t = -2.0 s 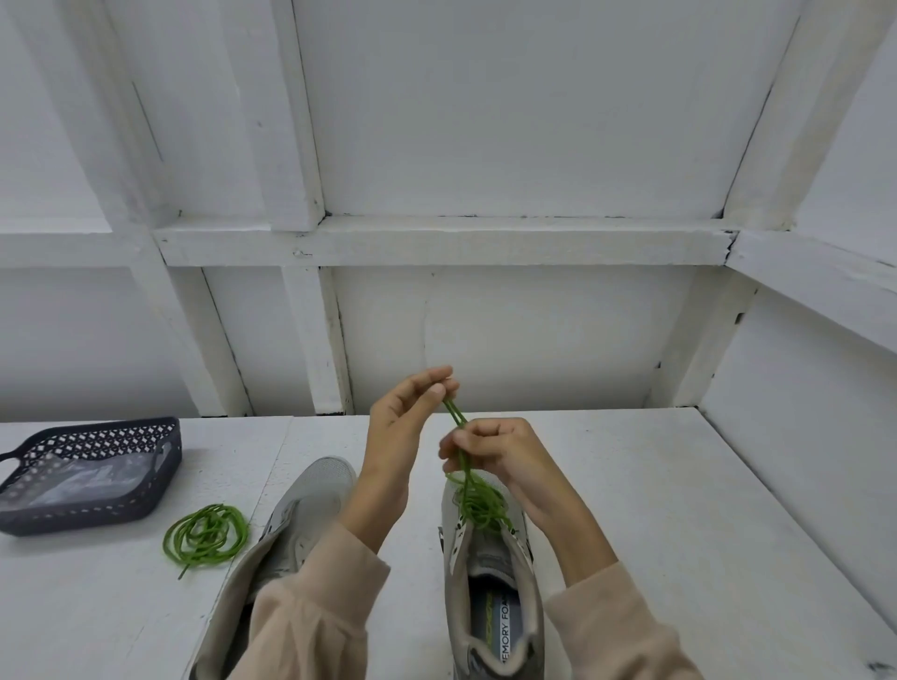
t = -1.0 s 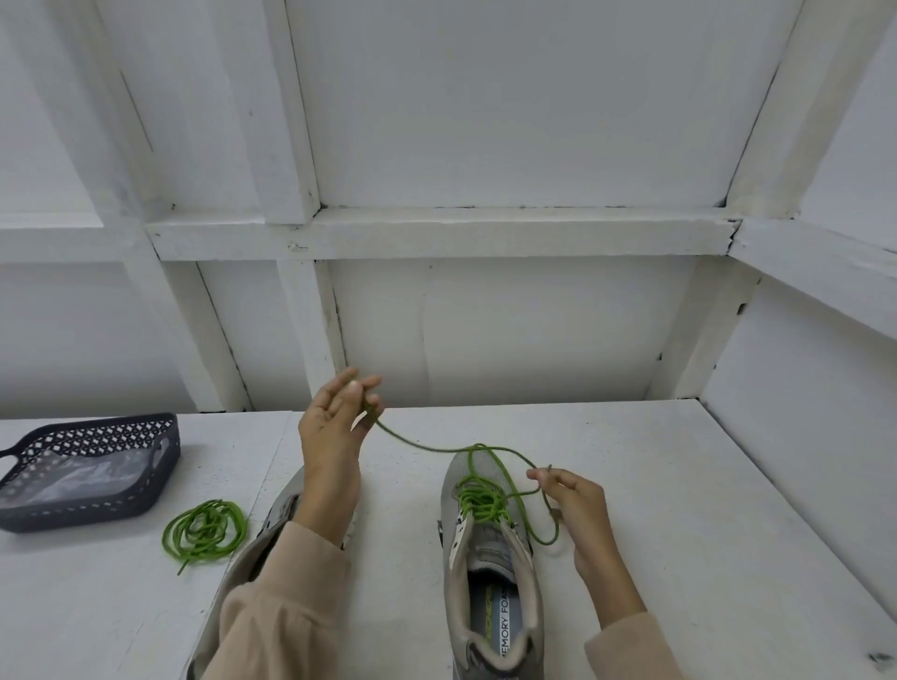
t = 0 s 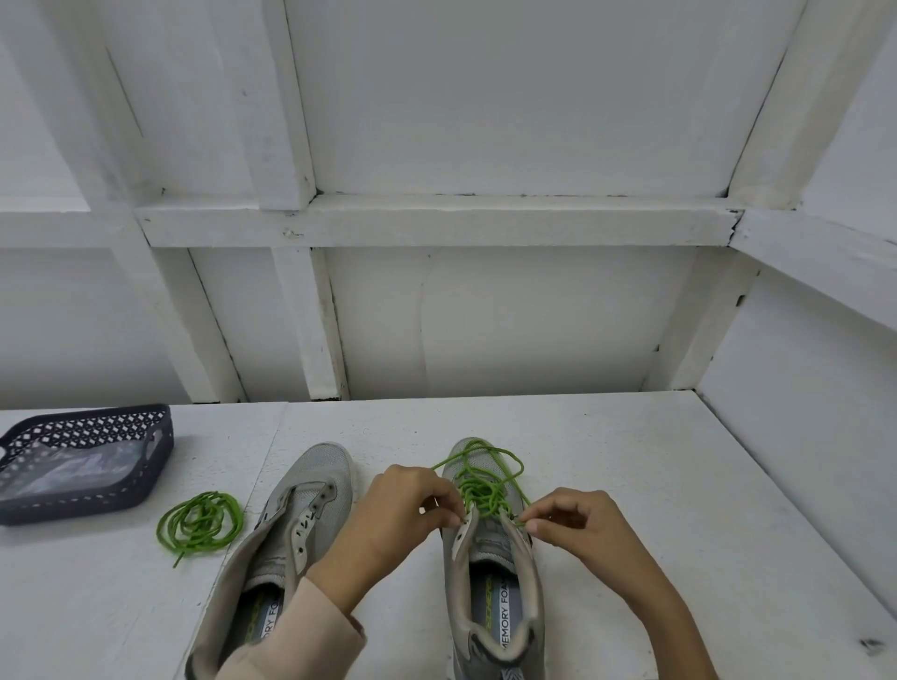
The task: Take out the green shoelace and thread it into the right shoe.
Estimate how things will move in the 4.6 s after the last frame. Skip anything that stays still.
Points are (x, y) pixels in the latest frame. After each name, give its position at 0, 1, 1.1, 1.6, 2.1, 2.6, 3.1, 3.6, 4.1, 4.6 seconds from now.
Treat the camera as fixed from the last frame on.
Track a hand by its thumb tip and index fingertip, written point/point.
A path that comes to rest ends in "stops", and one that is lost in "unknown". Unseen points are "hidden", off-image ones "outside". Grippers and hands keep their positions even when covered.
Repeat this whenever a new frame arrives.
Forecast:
green shoelace: (484, 481) (483, 481) (483, 479) (481, 474) (485, 474) (486, 478) (489, 480) (478, 466) (498, 451) (497, 470)
left hand: (461, 516)/(467, 516) (455, 519)/(474, 517) (458, 520)/(474, 509) (476, 523)/(485, 496) (485, 514)/(486, 509) (493, 527)/(467, 494) (499, 540)/(484, 486) (542, 545)/(528, 509) (534, 548)/(517, 518) (513, 505)/(518, 510)
right hand: (525, 525)/(520, 524) (519, 524)/(502, 522) (516, 526)/(503, 512) (491, 527)/(477, 509) (490, 533)/(494, 528) (485, 535)/(481, 509) (488, 525)/(485, 518) (487, 496)/(486, 492) (526, 268)/(531, 260) (475, 368)/(474, 300)

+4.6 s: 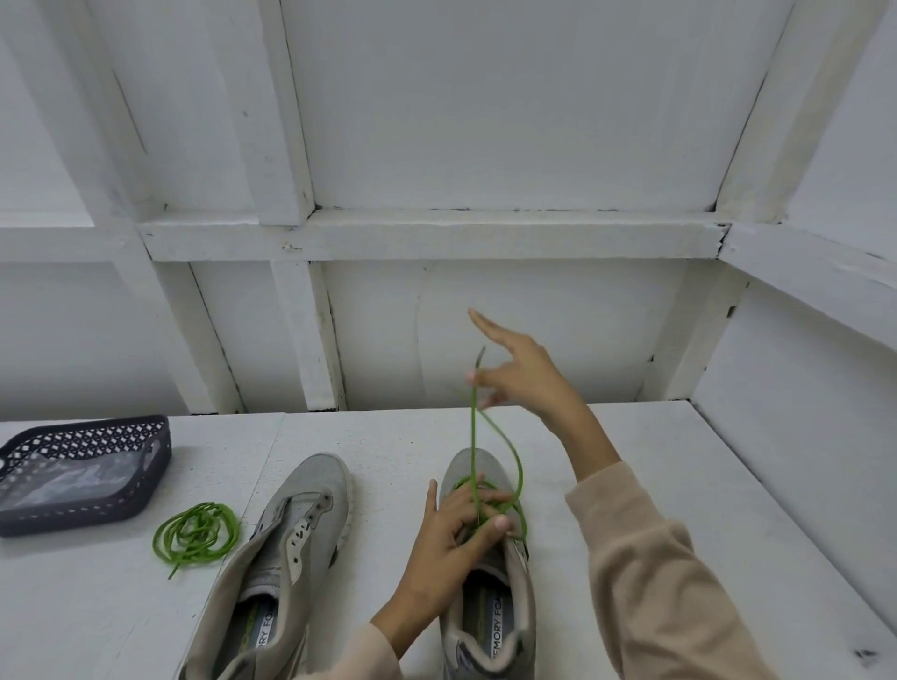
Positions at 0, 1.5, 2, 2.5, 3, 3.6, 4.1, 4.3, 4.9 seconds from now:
green shoelace: (491, 480) (478, 505) (474, 484) (476, 478) (476, 480) (477, 479) (477, 491) (476, 496) (476, 505)
left hand: (506, 515)/(512, 520) (515, 522)/(498, 479) (510, 530)/(483, 491) (511, 524)/(481, 480) (489, 415)/(480, 404) (487, 351)/(490, 341) (388, 293)/(398, 280) (376, 294)/(366, 264) (428, 469)/(443, 438)
right hand: (469, 379)/(468, 312) (457, 473)/(455, 471) (453, 395)/(454, 393) (466, 392)/(468, 390) (471, 373)/(472, 383) (517, 318)/(512, 329) (609, 260)/(590, 258) (598, 268)/(577, 265) (520, 480)/(515, 477)

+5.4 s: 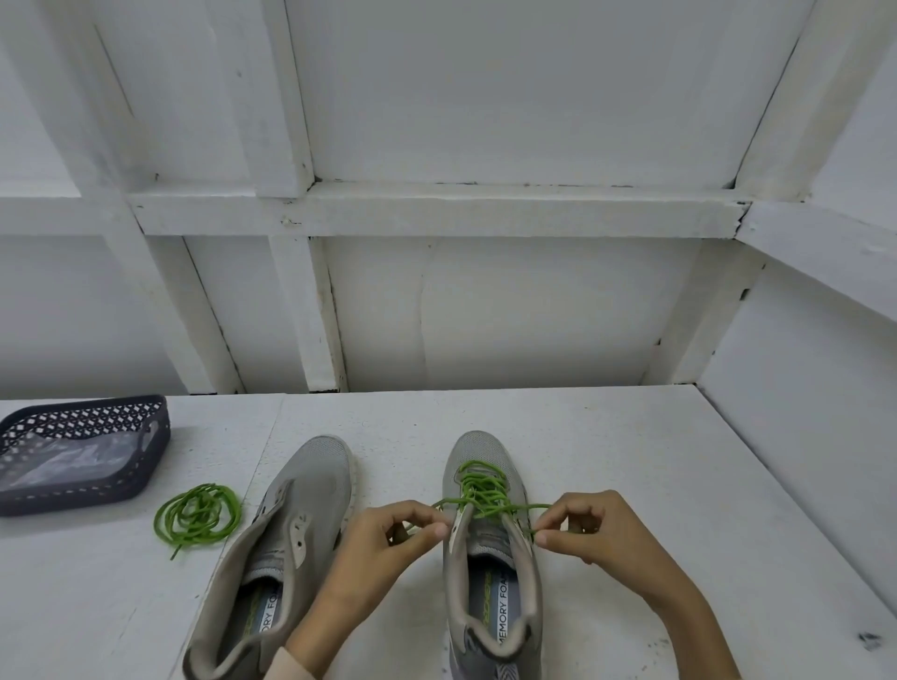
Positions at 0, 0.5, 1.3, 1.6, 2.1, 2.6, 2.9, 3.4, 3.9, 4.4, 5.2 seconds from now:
left hand: (450, 518)/(451, 524) (452, 533)/(454, 534) (444, 528)/(463, 524) (452, 521)/(461, 514) (456, 530)/(466, 526) (457, 528)/(468, 510) (481, 542)/(495, 526) (477, 558)/(478, 551) (488, 528)/(481, 495) (491, 538)/(457, 498) (532, 529)/(518, 470)
right hand: (534, 535)/(535, 535) (540, 544)/(538, 547) (524, 532)/(522, 538) (521, 532)/(523, 536) (525, 537)/(523, 537) (522, 534)/(520, 544) (495, 547)/(482, 522) (495, 552)/(499, 557) (491, 532)/(483, 516) (490, 528)/(484, 525) (488, 476)/(480, 475)

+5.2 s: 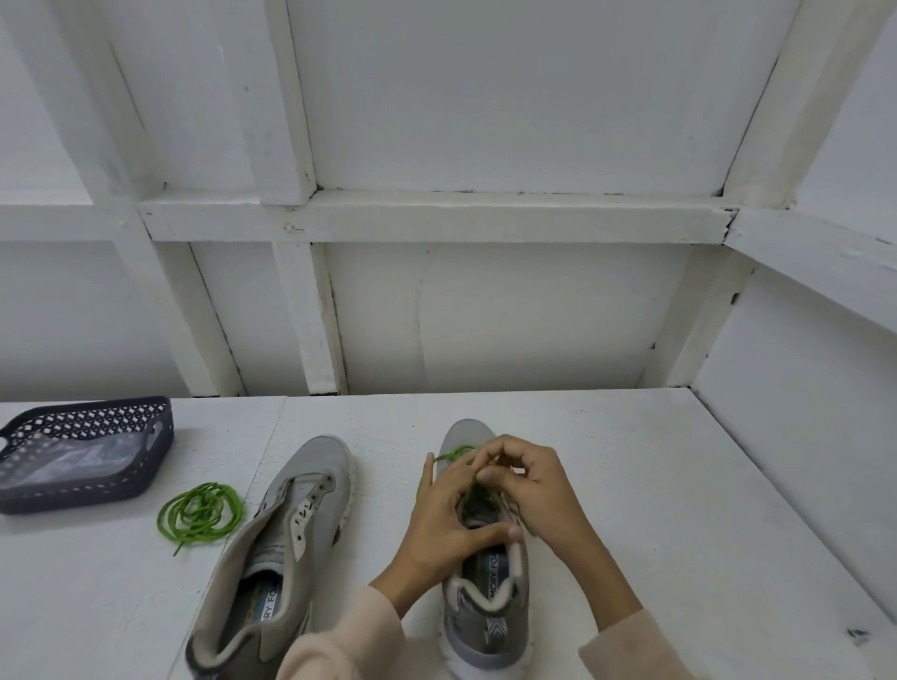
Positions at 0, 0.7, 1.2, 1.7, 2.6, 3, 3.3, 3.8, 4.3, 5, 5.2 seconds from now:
green shoelace: (474, 484) (485, 451) (481, 453) (486, 478) (476, 483) stops
gray sneaker: (482, 543) (485, 537) (483, 538) (480, 524) stops
left hand: (525, 523)/(512, 467) (532, 529)/(491, 443) (519, 530)/(470, 448) (452, 470)/(471, 480) (451, 460)/(451, 464) (450, 460)/(447, 461) (458, 466)/(461, 467) (461, 457)/(454, 464) (437, 460)/(441, 464) (469, 467)/(459, 474) (467, 465)/(457, 474)
right hand: (482, 473)/(475, 471) (502, 231)/(512, 213) (559, 219)/(563, 211) (608, 394)/(609, 392) (491, 466)/(495, 472) (499, 461)/(505, 465) (485, 470)/(480, 468) (481, 462)/(486, 469) (508, 461)/(510, 471) (494, 477)/(519, 504) (487, 470)/(489, 478)

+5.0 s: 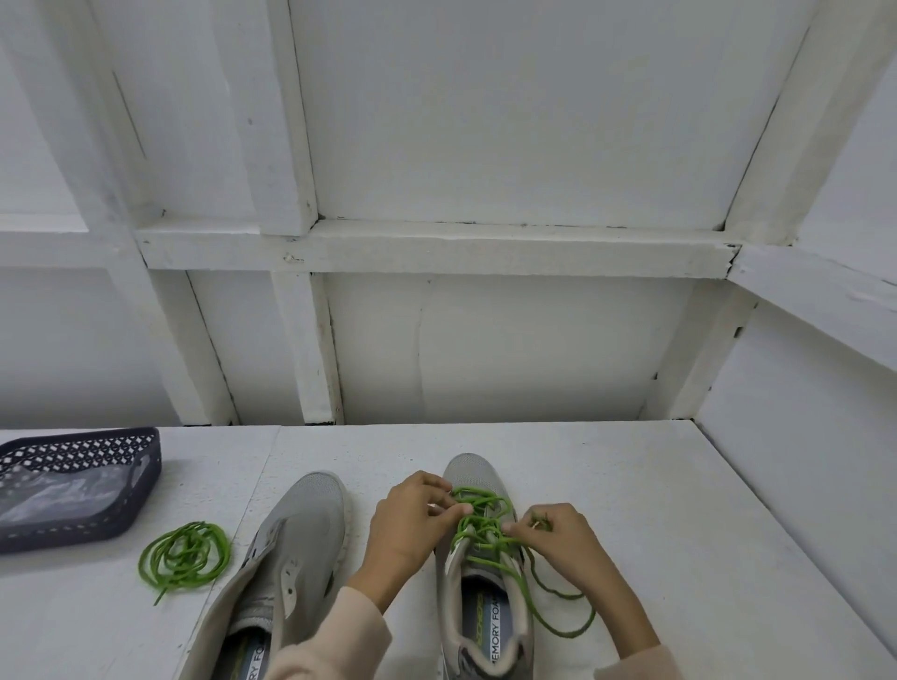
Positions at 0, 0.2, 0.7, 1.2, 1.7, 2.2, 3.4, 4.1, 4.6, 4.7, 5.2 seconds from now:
left hand: (470, 508)/(459, 516) (468, 506)/(457, 516) (444, 506)/(446, 524) (464, 498)/(455, 510) (446, 498)/(443, 504) (450, 501)/(445, 515) (455, 506)/(453, 519) (465, 511)/(460, 521) (472, 510)/(464, 516) stops
right hand: (496, 521)/(522, 550) (489, 513)/(491, 521) (498, 509)/(509, 522) (495, 506)/(503, 524) (497, 507)/(504, 512) (500, 516)/(500, 527) (499, 521)/(510, 527) (494, 517)/(505, 526) (489, 513)/(498, 527) (496, 510)/(506, 525) (493, 506)/(506, 521)

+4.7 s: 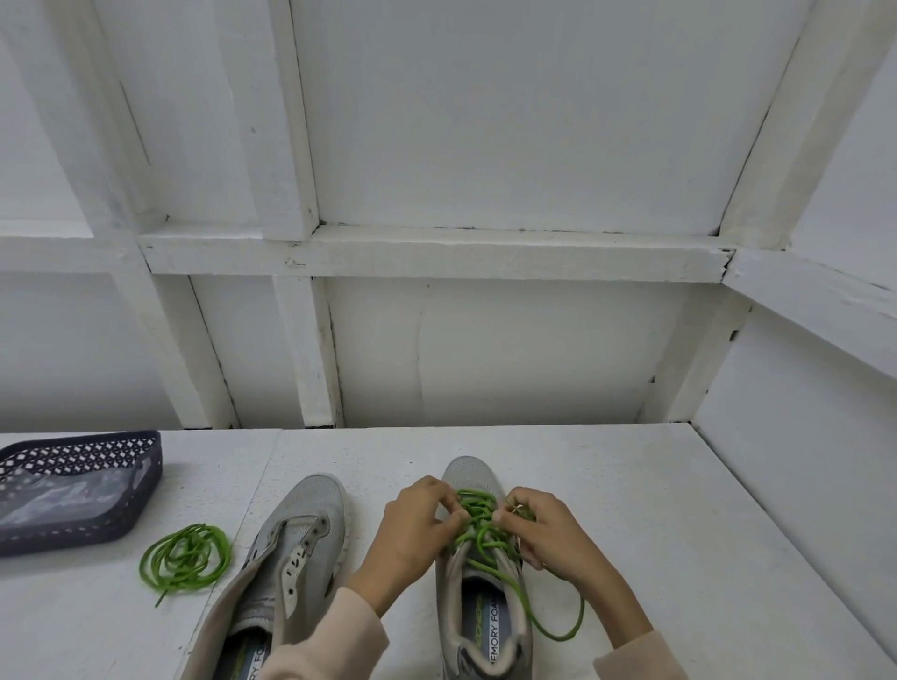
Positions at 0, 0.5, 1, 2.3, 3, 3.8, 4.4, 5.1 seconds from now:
left hand: (466, 509)/(460, 519) (465, 508)/(461, 514) (469, 513)/(461, 516) (472, 516)/(462, 518) (458, 518)/(452, 526) (436, 507)/(433, 512) (482, 550)/(471, 540) (469, 533)/(460, 541)
right hand: (495, 512)/(504, 526) (492, 507)/(505, 523) (495, 520)/(503, 513) (482, 523)/(491, 531) (494, 521)/(507, 533) (508, 516)/(519, 522) (520, 580)/(520, 571) (509, 526)/(510, 531)

